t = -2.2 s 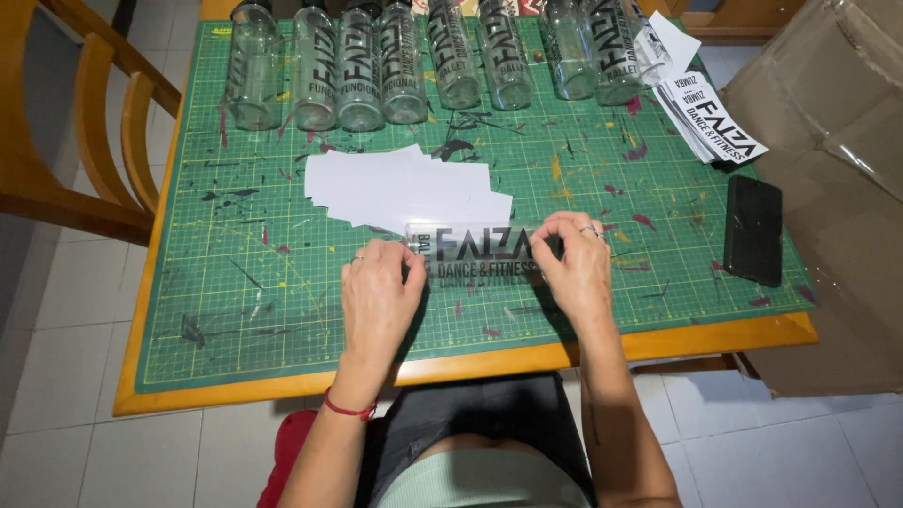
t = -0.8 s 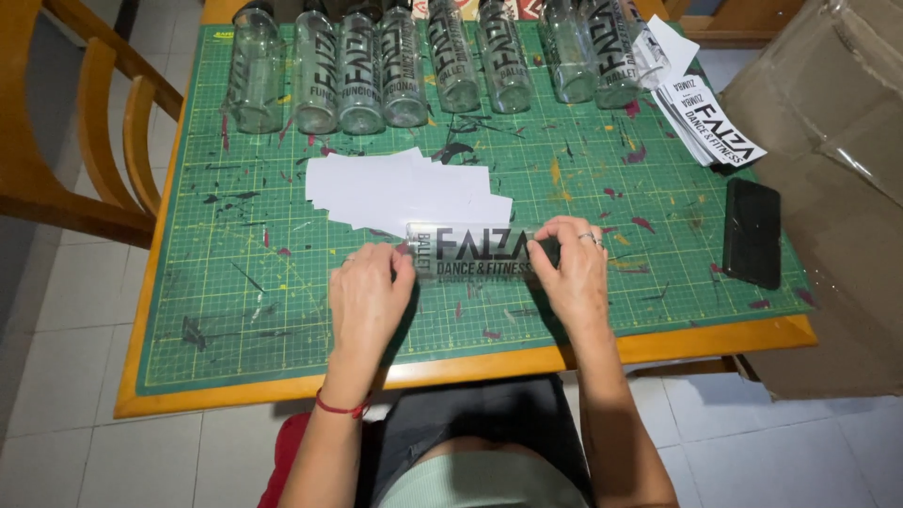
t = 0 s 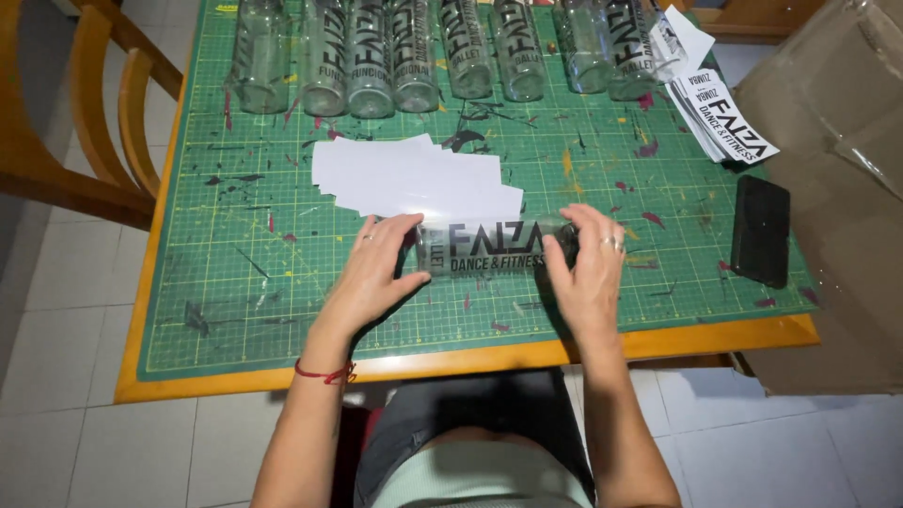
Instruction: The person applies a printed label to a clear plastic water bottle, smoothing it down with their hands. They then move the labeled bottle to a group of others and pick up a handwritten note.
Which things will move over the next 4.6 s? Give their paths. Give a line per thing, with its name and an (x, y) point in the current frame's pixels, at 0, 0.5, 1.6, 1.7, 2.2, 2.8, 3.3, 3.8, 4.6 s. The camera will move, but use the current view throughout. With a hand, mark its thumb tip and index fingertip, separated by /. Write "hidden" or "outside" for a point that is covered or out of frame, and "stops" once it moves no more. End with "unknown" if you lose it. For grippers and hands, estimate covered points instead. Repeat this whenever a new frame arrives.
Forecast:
right hand: (549, 237)/(563, 212) (431, 295)/(453, 239) (414, 303)/(430, 245) (431, 299)/(450, 243) (514, 288)/(558, 238) (422, 312)/(435, 251) (486, 296)/(517, 240) (488, 275)/(522, 224) (489, 254)/(515, 219)

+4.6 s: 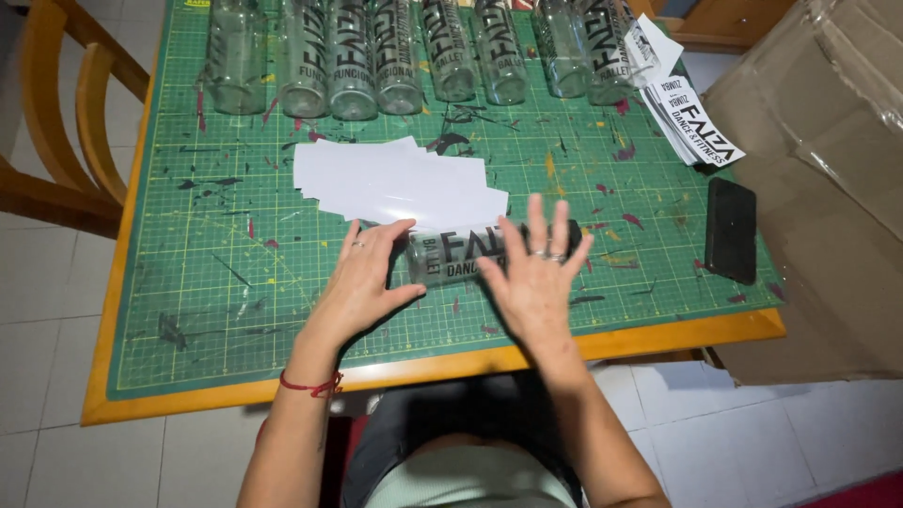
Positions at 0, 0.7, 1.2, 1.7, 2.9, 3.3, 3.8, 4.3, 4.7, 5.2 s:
clear bottle with black cap and FAIZA label: (491, 251) (491, 251) (495, 253) (495, 249) (492, 251) (482, 251) (487, 264) (556, 174) (624, 134) outside
left hand: (424, 292)/(412, 221) (417, 290)/(411, 221) (423, 294)/(413, 221) (425, 289)/(420, 227) (483, 247)/(484, 216) (451, 275)/(450, 229) (446, 298)/(445, 237) (529, 248)/(505, 193) (603, 254)/(581, 179) (588, 245)/(586, 195)
right hand: (478, 259)/(502, 223) (388, 283)/(413, 229) (510, 249)/(534, 219) (481, 246)/(509, 210) (472, 242)/(481, 227) (492, 264)/(499, 220) (532, 283)/(533, 221) (673, 190)/(713, 147) (591, 185)/(656, 146) (550, 28)/outside

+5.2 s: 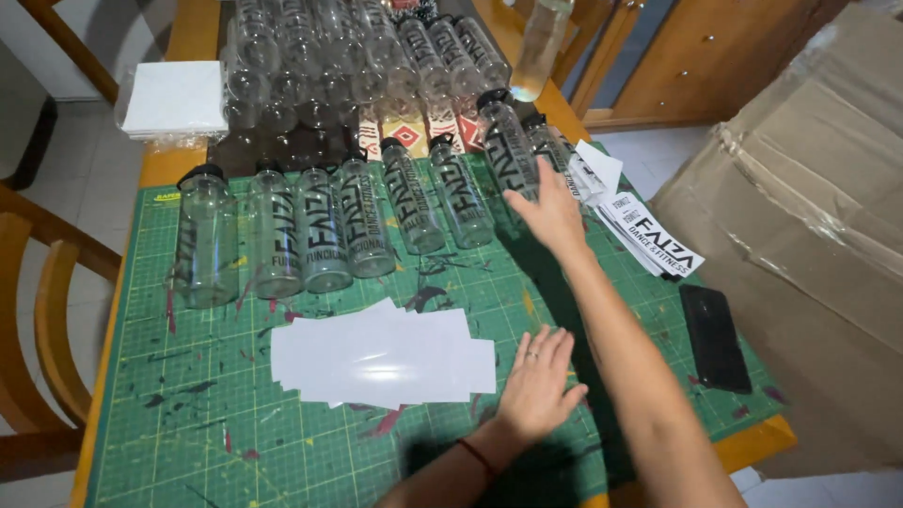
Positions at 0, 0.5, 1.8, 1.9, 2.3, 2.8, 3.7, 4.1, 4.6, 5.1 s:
clear bottle with black cap and FAIZA label: (511, 155) (484, 168) (486, 179) stops
clear bottle with black cap and FAIZA label: (553, 159) (553, 159) (553, 159) (553, 159) (546, 165) (532, 144) (535, 135) stops
clear bottle with black cap and FAIZA label: (571, 159) (571, 159) (571, 159) (571, 159) (571, 159) (571, 159) (568, 153) (559, 142) (555, 132) (558, 129)
left hand: (584, 387)/(570, 335) (582, 385)/(573, 336) (581, 393)/(574, 350) (582, 385)/(573, 348) (583, 395)/(577, 351) stops
right hand: (507, 190)/(540, 156) (479, 187)/(508, 158) (537, 186)/(551, 159) (563, 189)/(581, 159) (556, 206)/(564, 174) (540, 182)/(547, 154) (581, 191)/(596, 164) (568, 166)/(581, 145) (565, 154)/(581, 134) (572, 148)/(584, 133)

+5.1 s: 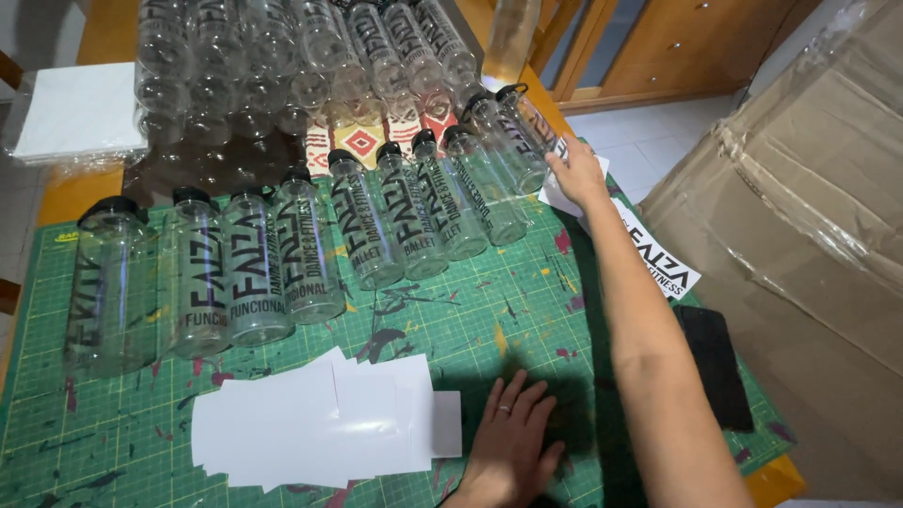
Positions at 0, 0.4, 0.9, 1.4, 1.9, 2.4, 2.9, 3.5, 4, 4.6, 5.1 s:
clear bottle with black cap and FAIZA label: (450, 196) (450, 196) (450, 196) (450, 196) (450, 196) (450, 196) (450, 196) (450, 196) (429, 156) (414, 158) (414, 158)
clear bottle with black cap and FAIZA label: (411, 212) (411, 212) (411, 212) (411, 212) (411, 212) (411, 212) (411, 212) (411, 212) (411, 212) (410, 206) (462, 130)
clear bottle with black cap and FAIZA label: (485, 186) (485, 186) (485, 186) (485, 186) (485, 186) (485, 186) (470, 151) (456, 153) stops
right hand: (549, 152)/(562, 132) (547, 160)/(562, 139) (561, 153)/(565, 132) (551, 156)/(567, 147) (547, 150)/(572, 137) (506, 234)/(513, 190) (515, 190)/(501, 164) (476, 249)/(469, 218) (459, 195)/(455, 171) (405, 249)/(447, 201) (474, 172)/(500, 147)

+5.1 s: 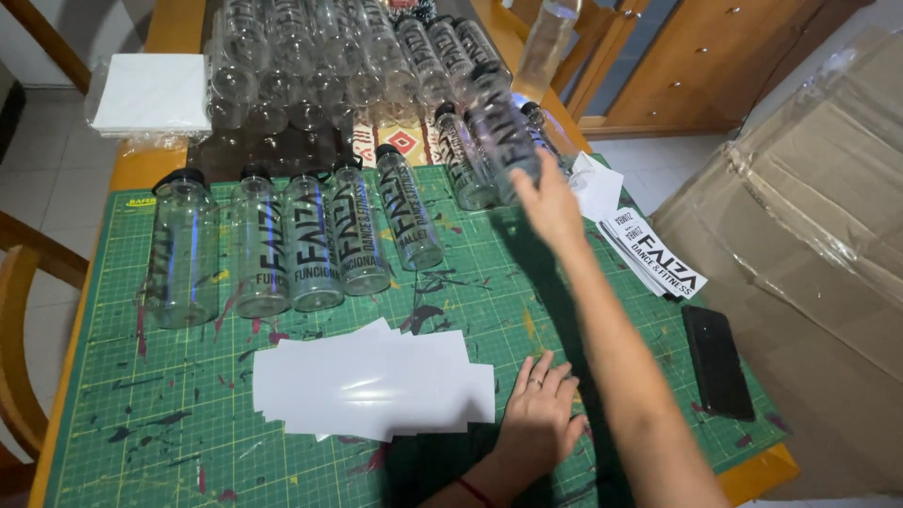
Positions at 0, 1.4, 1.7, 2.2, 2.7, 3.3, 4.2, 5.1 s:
clear bottle with black cap and FAIZA label: (504, 133) (527, 137) stops
right hand: (515, 169)/(535, 151) (530, 149)/(565, 131) (480, 219)/(443, 198) (466, 212)/(465, 172) (447, 203)/(463, 161) (466, 212)/(454, 174) (475, 201)/(456, 164) (399, 252)/(437, 193)

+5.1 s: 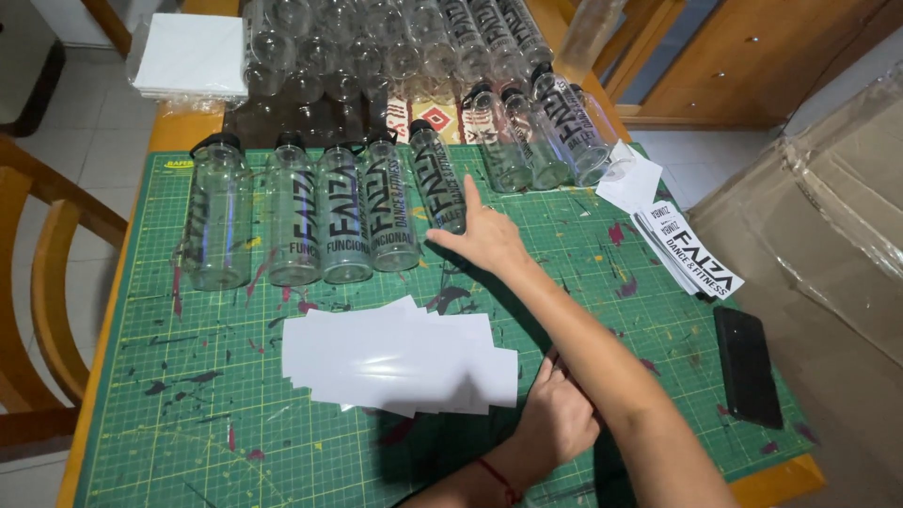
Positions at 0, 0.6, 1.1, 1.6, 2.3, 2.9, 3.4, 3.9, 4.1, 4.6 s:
clear bottle with black cap and FAIZA label: (439, 179) (521, 126) (452, 153) (434, 157) (508, 116) (533, 123) (525, 129) stops
left hand: (601, 403)/(607, 364) (604, 414)/(598, 379) (604, 411)/(608, 368) (573, 375)/(598, 357) (609, 410)/(604, 375) (610, 412)/(599, 379) (607, 415)/(601, 377) (612, 400)/(613, 358) (610, 390)/(612, 352) (578, 364)/(601, 344)
right hand: (427, 232)/(469, 174) (515, 175)/(552, 139) (453, 193)/(486, 157) (420, 188)/(463, 163) (501, 168)/(536, 123) (525, 153)/(563, 125) (520, 150)/(557, 114) (372, 243)/(413, 193) (391, 240)/(417, 201) (393, 272)/(396, 212)

